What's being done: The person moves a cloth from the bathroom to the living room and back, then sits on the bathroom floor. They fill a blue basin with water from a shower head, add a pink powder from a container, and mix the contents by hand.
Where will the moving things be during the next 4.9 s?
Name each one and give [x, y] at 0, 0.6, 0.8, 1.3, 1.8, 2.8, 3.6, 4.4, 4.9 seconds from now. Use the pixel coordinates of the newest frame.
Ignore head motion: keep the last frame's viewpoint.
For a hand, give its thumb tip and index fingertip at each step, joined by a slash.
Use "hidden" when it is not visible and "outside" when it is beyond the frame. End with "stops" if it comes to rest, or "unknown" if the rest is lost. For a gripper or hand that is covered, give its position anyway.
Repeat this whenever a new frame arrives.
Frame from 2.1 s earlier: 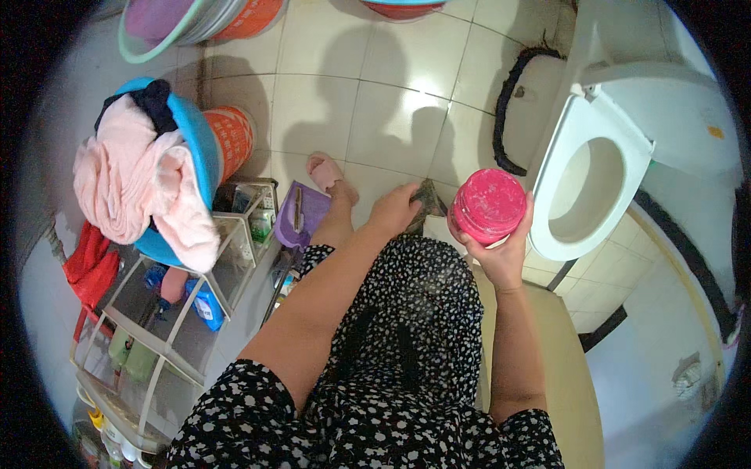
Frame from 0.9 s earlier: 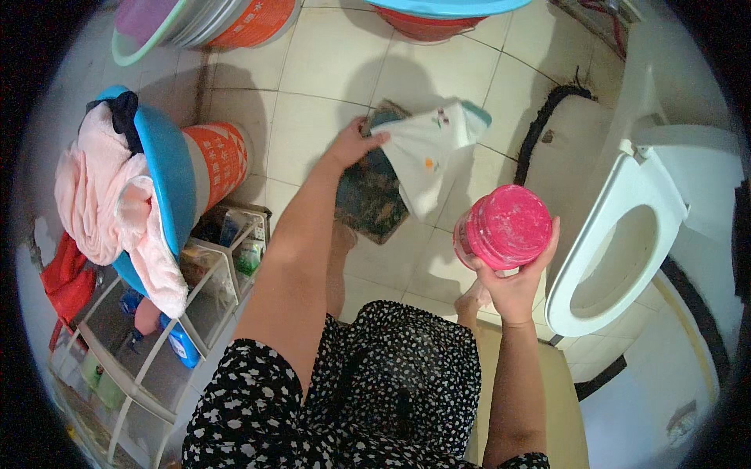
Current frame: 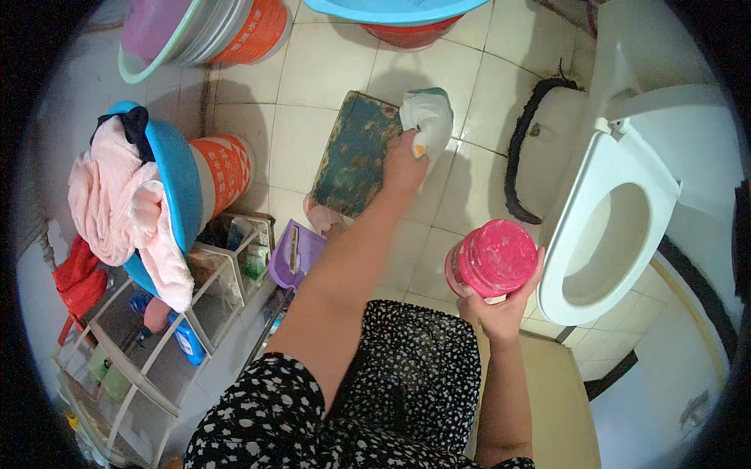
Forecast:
pink plastic jar: [493, 260] [472, 265] [467, 270] [460, 256] [458, 266] [443, 272] hidden [635, 442] [657, 305]
white patterned cloth with green trim: [427, 122] [361, 159] [361, 151] [374, 151] [386, 152] [350, 202] stops
white toilet lid: [686, 147] [686, 147] [686, 147] [686, 147] [686, 147] [686, 147] [710, 140] [617, 252] [607, 230]
left hand: [422, 160]/[414, 129] [344, 206]/[335, 200] [327, 196]/[329, 186] [357, 208]/[327, 199] [360, 152]/[320, 129] [409, 297]/[363, 208] outside/[168, 200] [557, 430]/[642, 301] [615, 333]/[644, 223]
right hand: [467, 289]/[542, 247] [443, 300]/[534, 244] [440, 303]/[527, 246] [435, 290]/[527, 232] [433, 300]/[516, 244] [413, 324]/[515, 221] unknown

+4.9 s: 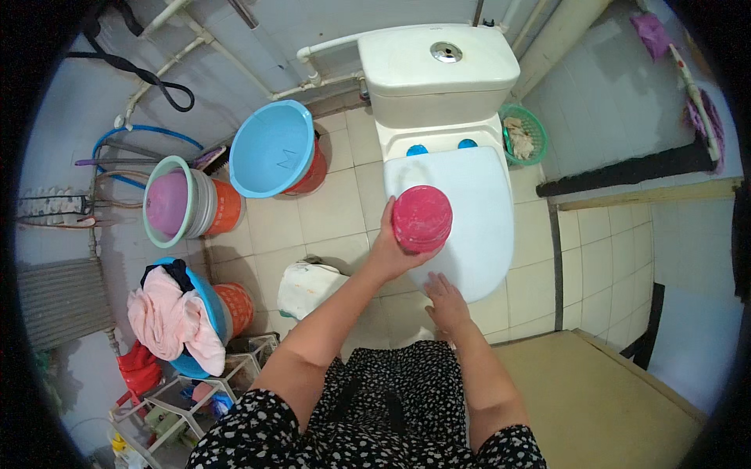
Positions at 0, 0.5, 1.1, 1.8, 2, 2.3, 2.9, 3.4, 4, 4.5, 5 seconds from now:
pink plastic jar: [421, 218] [458, 214] stops
white patterned cloth with green trim: [311, 288] [311, 288] [311, 288] [325, 293] [327, 298] [308, 303] [311, 322] [297, 318] [321, 292] [346, 309] [338, 314]
worn green wooden stool: hidden [319, 275] [319, 275] [319, 275] [319, 275] [319, 275] [319, 275] [319, 275] [319, 275] [341, 284] [336, 292]
left hand: [434, 254]/[387, 198] [461, 245]/[436, 192] [322, 304]/[305, 283] [312, 281]/[303, 273] [303, 299]/[303, 287] [294, 327]/[297, 312] [285, 349]/[291, 335] [275, 321]/[275, 315] [300, 278]/[284, 262] [323, 318]/[312, 312] [317, 342]/[308, 335]
right hand: [430, 308]/[427, 284] [434, 314]/[428, 291] [400, 335]/[402, 309] [354, 298]/[375, 296] [357, 305]/[377, 294] [346, 315]/[340, 294] [339, 343]/[326, 334] [326, 326]/[324, 319] [358, 296]/[385, 282] [369, 304]/[385, 293] [375, 311]/[386, 287]

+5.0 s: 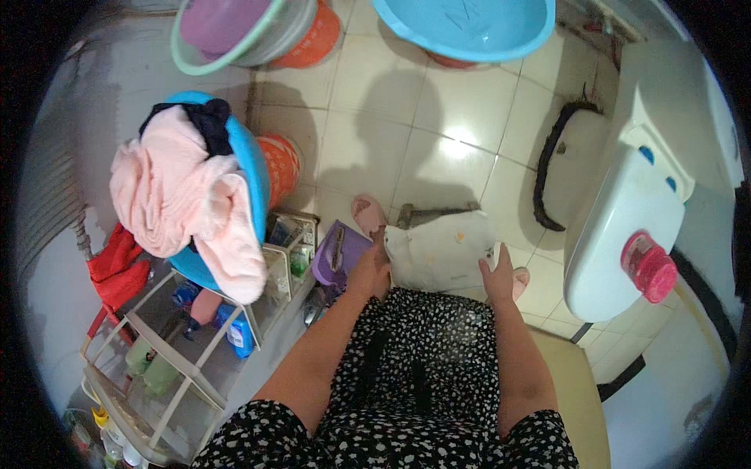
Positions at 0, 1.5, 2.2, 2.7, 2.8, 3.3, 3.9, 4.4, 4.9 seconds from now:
light blue basin marked M: [465, 23] [465, 23] [465, 23] [465, 23] [465, 23] [465, 23] [466, 4] [463, 3] [449, 4]
left hand: [389, 270]/[376, 251] [458, 296]/[460, 293] [452, 190]/[455, 192] [441, 114]/[439, 111] [434, 107]/[432, 104] [438, 75]/[428, 64] [431, 48]/[436, 49] [428, 48]/[431, 46] [411, 47]/[416, 46]
right hand: [481, 265]/[505, 244] [478, 333]/[475, 326] [438, 124]/[439, 122] [478, 90]/[474, 86] [495, 87]/[490, 82] [517, 36]/[512, 26] [491, 77]/[492, 59] [489, 74]/[496, 67] [479, 76]/[481, 60]

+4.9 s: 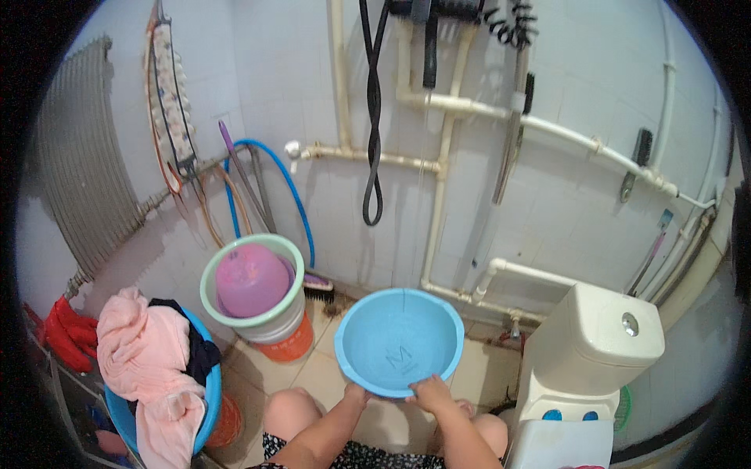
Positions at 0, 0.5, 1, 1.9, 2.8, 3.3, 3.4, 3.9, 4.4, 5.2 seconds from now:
gray faucet lever: hidden [436, 9] [454, 6] hidden hidden hidden hidden hidden hidden hidden
left hand: [364, 374]/[368, 373] [361, 347]/[351, 332] [375, 337]/[367, 319] [369, 344]/[361, 328] [367, 344]/[366, 336] [362, 349]/[351, 335] [348, 352]/[336, 347] [361, 388]/[371, 387] [333, 337]/[351, 342] [361, 390]/[363, 384]
right hand: [407, 401]/[412, 389] [450, 128]/[453, 123] [476, 15]/[474, 21] [452, 324]/[448, 323] [404, 368]/[410, 364] [414, 377]/[420, 366] [418, 381]/[425, 370] [421, 385]/[423, 372] [455, 355]/[470, 333] [432, 370]/[441, 357]

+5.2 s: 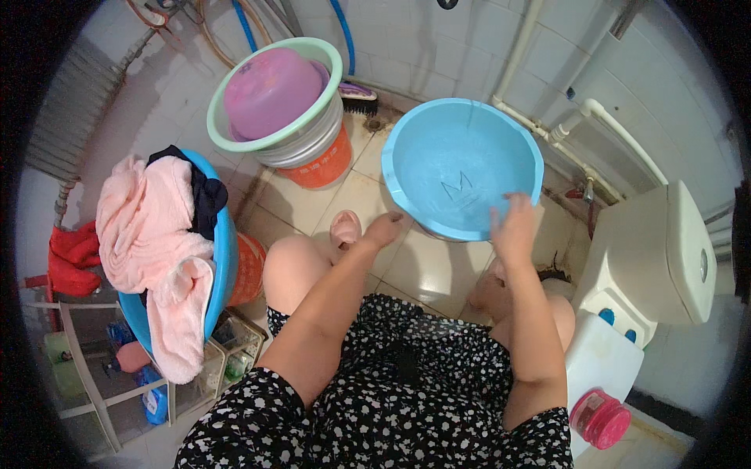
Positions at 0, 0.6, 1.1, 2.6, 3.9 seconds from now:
left hand: [398, 224]/[401, 215] [425, 224]/[429, 223] [394, 207]/[421, 211] [375, 210]/[390, 212] [391, 185]/[371, 171]
right hand: [493, 210]/[505, 195] [491, 249]/[465, 250] [491, 242]/[466, 231] [520, 230]/[511, 221] [486, 183]/[487, 176]

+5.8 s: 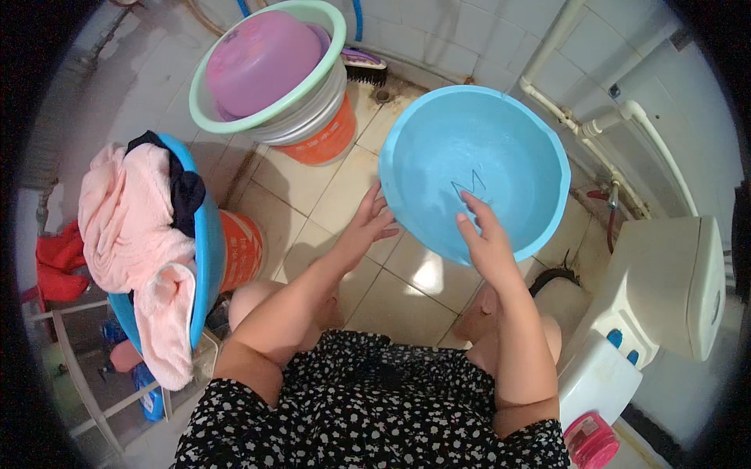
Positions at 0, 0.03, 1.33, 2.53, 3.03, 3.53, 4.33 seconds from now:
white patterned cloth with green trim: hidden hidden hidden [385, 362] [389, 340] [385, 334] hidden
worn green wooden stool: hidden hidden [376, 345] [390, 327] [389, 292] [389, 292] hidden
light blue basin marked M: [474, 175] [475, 175] [486, 205] stops
left hand: [391, 211]/[379, 183] [391, 211]/[380, 184] [343, 296]/[358, 278] [364, 364]/[378, 341] [359, 336]/[361, 298] [301, 414]/[299, 402] [415, 382]/[420, 384]
right hand: [461, 217]/[464, 196] [455, 222]/[458, 201] [434, 307]/[433, 288] [399, 377]/[403, 351] [415, 343]/[433, 302] [439, 441]/[452, 430] [478, 323]/[484, 314]

